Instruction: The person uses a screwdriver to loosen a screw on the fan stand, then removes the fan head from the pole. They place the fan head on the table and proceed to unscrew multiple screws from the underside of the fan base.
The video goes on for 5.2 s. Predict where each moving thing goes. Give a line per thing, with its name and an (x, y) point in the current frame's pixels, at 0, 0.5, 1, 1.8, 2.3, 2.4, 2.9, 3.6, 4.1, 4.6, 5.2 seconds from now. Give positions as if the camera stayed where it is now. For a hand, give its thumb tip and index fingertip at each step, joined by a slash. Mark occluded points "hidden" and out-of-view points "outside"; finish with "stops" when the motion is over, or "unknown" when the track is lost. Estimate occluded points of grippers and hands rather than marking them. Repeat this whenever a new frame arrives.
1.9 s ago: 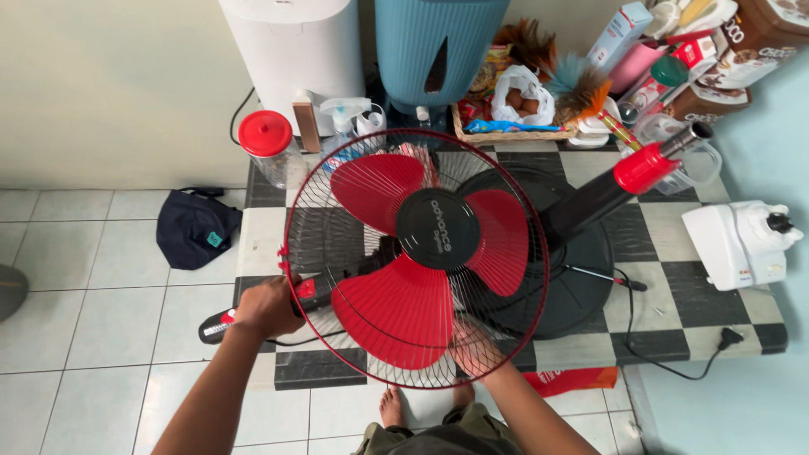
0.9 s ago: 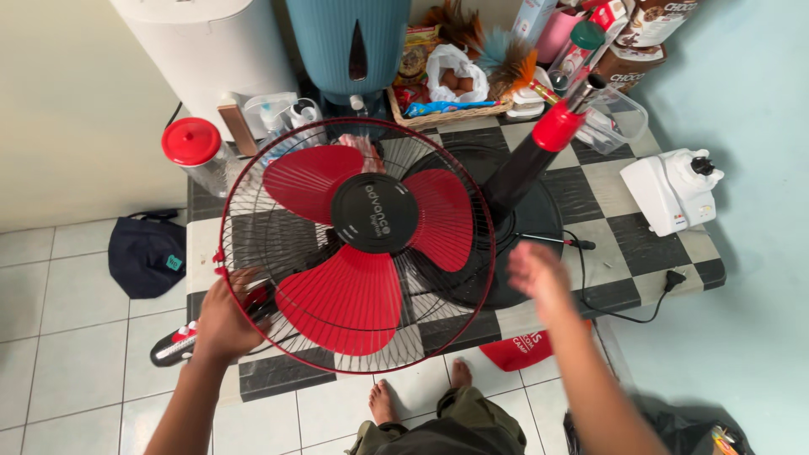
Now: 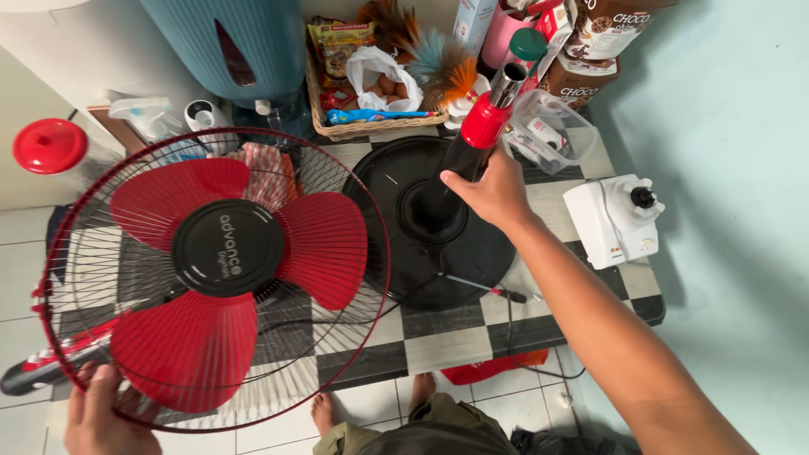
black fan stand with round base and pole: (435, 209) (446, 208) (446, 208) (446, 208) (442, 201) (442, 202) (446, 221) (445, 231) (482, 210) (504, 219) (563, 231)
red and black screwdriver: (494, 291) (494, 291) (507, 313) (546, 277) (514, 127) (516, 124) (512, 146) (506, 169) (597, 229) (654, 253) (744, 181)
left hand: (106, 375)/(100, 362) (246, 377)/(227, 365) (453, 310)/(448, 280) (408, 413)/(410, 412) (450, 322)/(447, 324) (458, 262)/(457, 257) (494, 163)/(465, 132) (498, 179)/(480, 154) (533, 137)/(506, 117) (483, 107)/(461, 100) (415, 135)/(406, 140)
right hand: (446, 175)/(467, 146) (511, 214)/(513, 202) (523, 325)/(523, 314) (531, 277)/(540, 279) (474, 133)/(496, 96) (466, 125)/(488, 95) (469, 154)/(486, 129) (475, 175)/(488, 148) (582, 225)/(597, 221) (613, 254)/(610, 253) (677, 180)/(661, 170)

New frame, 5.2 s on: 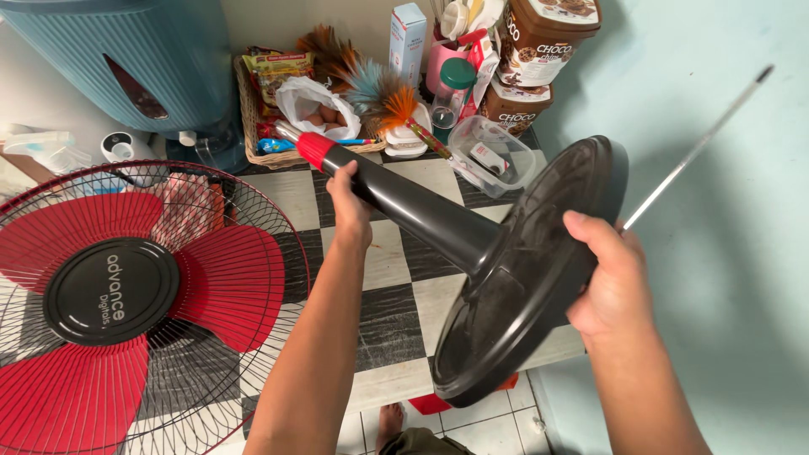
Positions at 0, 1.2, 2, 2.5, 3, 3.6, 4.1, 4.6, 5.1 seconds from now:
black fan stand with round base and pole: (506, 257) (469, 248) (438, 174) (428, 173) (429, 188) (427, 190) (418, 184) (427, 195) (418, 174)
red and black screwdriver: (627, 227) (540, 224) (534, 147) (439, 25) (418, 19) (406, 26) outside outside outside
left hand: (350, 163)/(347, 167) (353, 207)/(365, 209) (263, 191)/(281, 184) (244, 181)/(261, 177) (244, 187)/(263, 188) (239, 191)/(257, 188) (229, 186)/(248, 181) (231, 157)/(247, 136) (224, 143)/(242, 133)
right hand: (574, 221)/(564, 208) (538, 196)/(535, 216) (559, 173)/(572, 146) outside outside outside outside outside outside

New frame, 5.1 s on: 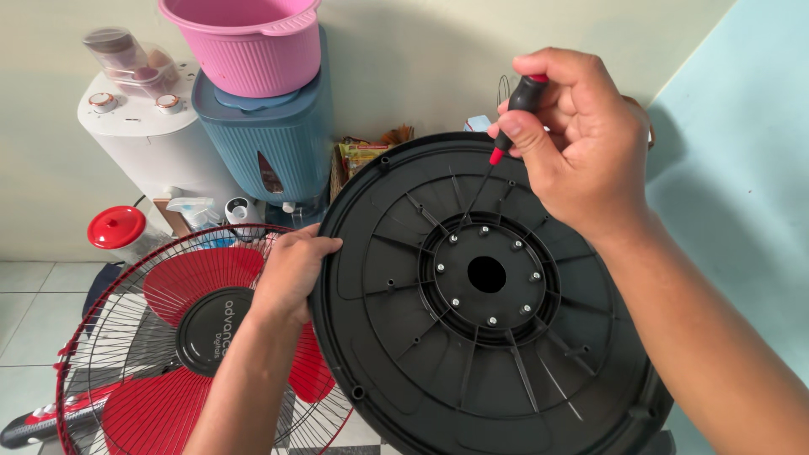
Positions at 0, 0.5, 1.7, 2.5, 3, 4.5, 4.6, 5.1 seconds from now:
black fan stand with round base and pole: (487, 274) (485, 263) (478, 248) (478, 250) (477, 249) (484, 251) (493, 249) (493, 249)
red and black screwdriver: (496, 157) (498, 146) (486, 135) (489, 131) (486, 132) (488, 131) (490, 128) (498, 127)
small silver screw: (453, 238) (452, 231) (445, 221) (446, 221) (446, 220) (452, 224) (456, 221) (465, 217)
left hand: (336, 240)/(349, 230) (339, 235)/(353, 223) (335, 227)/(348, 219) (336, 227)/(349, 217) (334, 225)/(348, 212) (364, 219)/(334, 199) (372, 215)/(328, 169) (474, 201)/(483, 183)
right hand: (507, 113)/(526, 75) (510, 93)/(522, 66) (495, 63)/(505, 44) (494, 64)/(512, 46) (515, 72)/(511, 55) (505, 71)/(506, 61) (507, 71)/(509, 59) (516, 71)/(518, 47)

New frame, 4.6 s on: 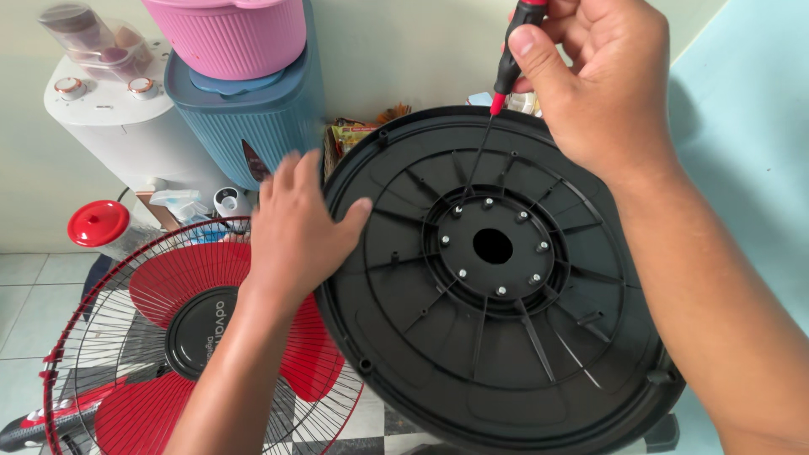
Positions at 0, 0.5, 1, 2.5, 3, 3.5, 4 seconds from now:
red and black screwdriver: (497, 104) (506, 102) (504, 101) (518, 103) (539, 89) (613, 193) (579, 194)
left hand: (364, 203)/(314, 153) (478, 187)/(488, 166) (474, 187)/(475, 180) (448, 216)/(461, 196) (451, 214)/(455, 205) (464, 193)/(459, 194) (443, 174)/(445, 173)
right hand: (518, 32)/(521, 17) (529, 33)/(532, 1) (528, 33)/outside (553, 55)/(547, 11) (584, 7)/outside (471, 203)/(484, 186) (472, 192)/(463, 181)

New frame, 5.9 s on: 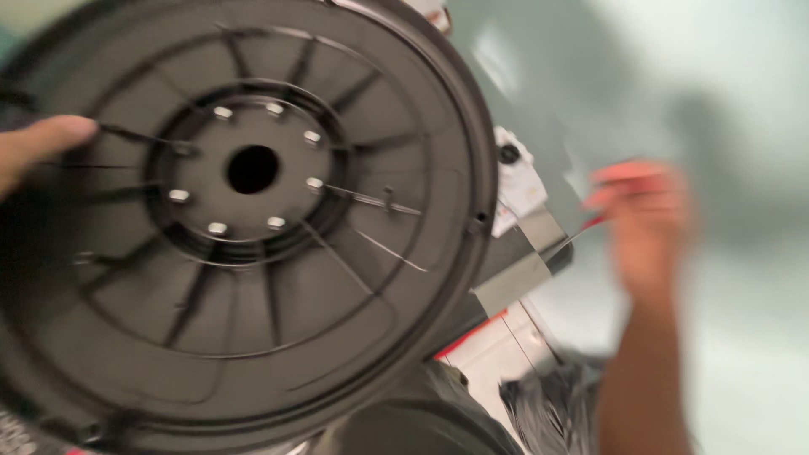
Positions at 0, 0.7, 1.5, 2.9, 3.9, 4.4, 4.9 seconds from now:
red and black screwdriver: (597, 220) outside outside outside outside outside outside
small silver screw: (222, 114) (222, 114) (222, 114) (219, 133) (220, 131) (218, 129) (213, 125)
right hand: (599, 210)/(606, 187) outside outside outside outside outside outside

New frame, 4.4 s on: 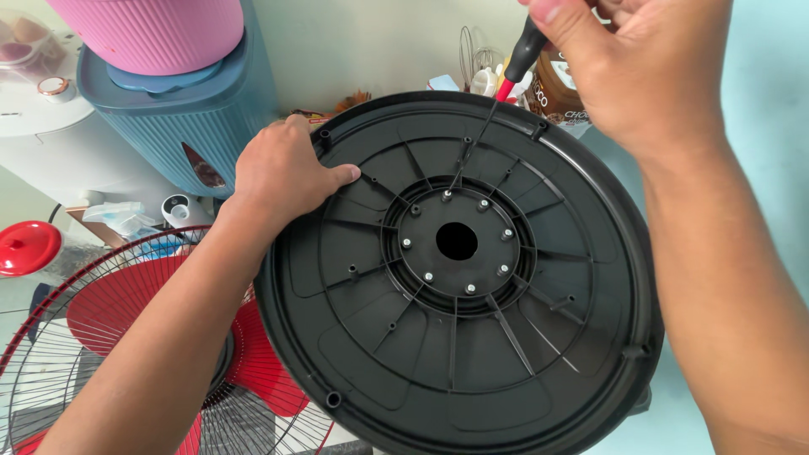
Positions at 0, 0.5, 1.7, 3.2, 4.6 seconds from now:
left hand: (354, 175)/(302, 138) (352, 174)/(299, 140) (355, 175)/(306, 137) (357, 173)/(308, 132) (450, 201)/(445, 191)
right hand: (544, 6)/(546, 3) (538, 5)/(525, 20) (526, 24)/(549, 30) (507, 18)/(525, 38) (515, 21)/(489, 19)

